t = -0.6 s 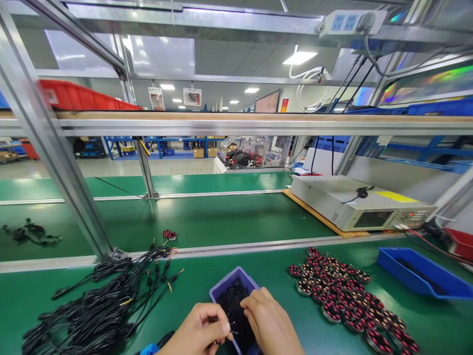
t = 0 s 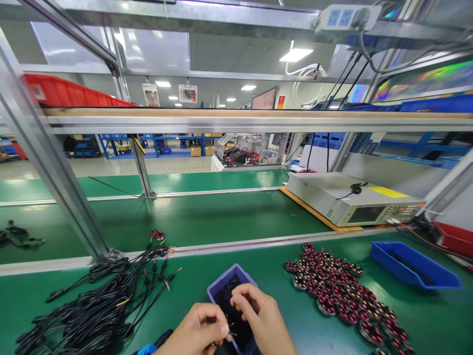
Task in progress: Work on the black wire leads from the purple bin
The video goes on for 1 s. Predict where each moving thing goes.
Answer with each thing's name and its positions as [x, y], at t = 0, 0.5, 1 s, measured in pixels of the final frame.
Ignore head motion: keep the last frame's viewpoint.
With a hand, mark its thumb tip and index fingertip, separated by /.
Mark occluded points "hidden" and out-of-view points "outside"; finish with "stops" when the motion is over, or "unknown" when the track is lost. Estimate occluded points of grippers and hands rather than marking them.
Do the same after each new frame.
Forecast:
black cable with stripped wire ends: [228, 334] [229, 335] [217, 315]
small black sleeve tube: [232, 305] [227, 314] [225, 312]
left hand: [232, 320]/[224, 335] [233, 322]/[225, 337] [220, 294]/[219, 315]
right hand: [234, 292]/[232, 303] [227, 301]/[228, 313] [227, 309]/[227, 316]

